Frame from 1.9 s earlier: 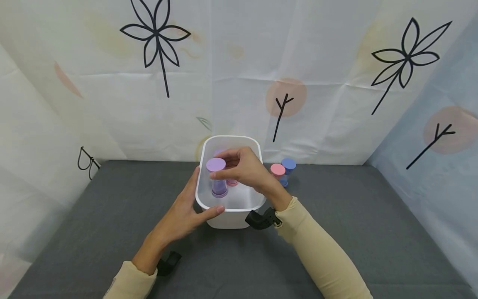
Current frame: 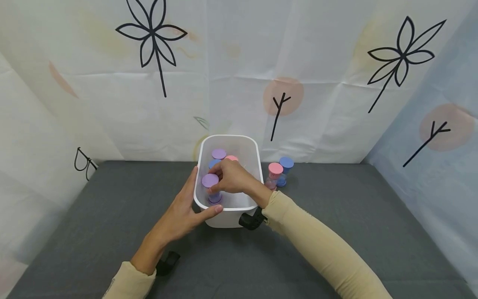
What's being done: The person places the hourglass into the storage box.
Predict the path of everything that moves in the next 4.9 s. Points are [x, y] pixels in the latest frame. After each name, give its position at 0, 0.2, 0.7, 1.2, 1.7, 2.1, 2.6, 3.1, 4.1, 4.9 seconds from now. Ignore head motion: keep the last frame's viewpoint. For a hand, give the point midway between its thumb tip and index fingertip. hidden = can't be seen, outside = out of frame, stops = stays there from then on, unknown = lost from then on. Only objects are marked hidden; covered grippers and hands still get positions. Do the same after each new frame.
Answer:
right hand: [207, 187] [207, 186] [211, 186] [222, 175] [253, 163] [278, 165] [292, 162] [296, 163] [285, 165] [291, 166]

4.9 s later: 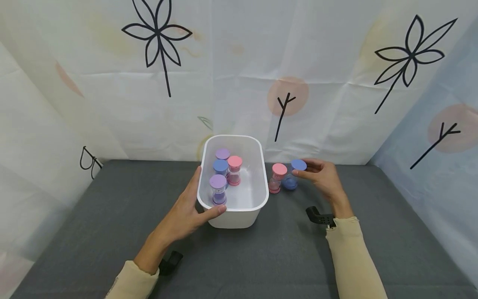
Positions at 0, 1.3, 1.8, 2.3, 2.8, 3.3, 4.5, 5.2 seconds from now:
blue hourglass: [294, 174] [295, 168] [258, 170] [225, 182] [220, 193] [218, 198] stops
right hand: [295, 167] [301, 163] [259, 163] [222, 176] [213, 191] [212, 198] [213, 197] [227, 184]

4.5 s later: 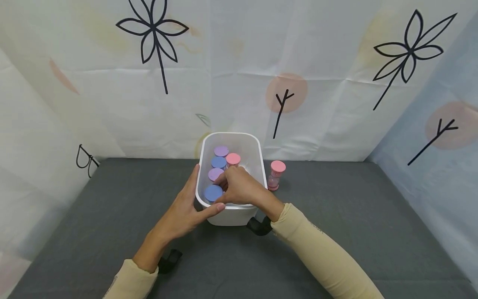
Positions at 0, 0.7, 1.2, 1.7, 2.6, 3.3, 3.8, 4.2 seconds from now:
right hand: [212, 195] [225, 183] [255, 176] [278, 163] [278, 166] [274, 169] [274, 169] [277, 166]

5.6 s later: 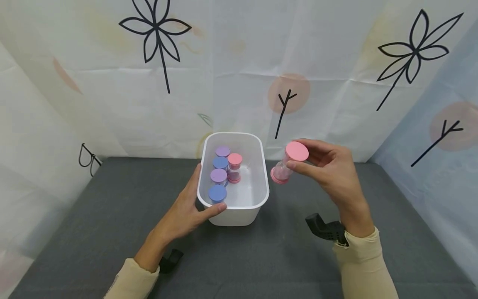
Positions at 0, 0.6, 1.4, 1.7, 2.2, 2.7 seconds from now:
pink hourglass: [289, 163] [249, 173] [237, 188] [236, 191] stops
right hand: [290, 156] [244, 167] [232, 187] [233, 190] stops

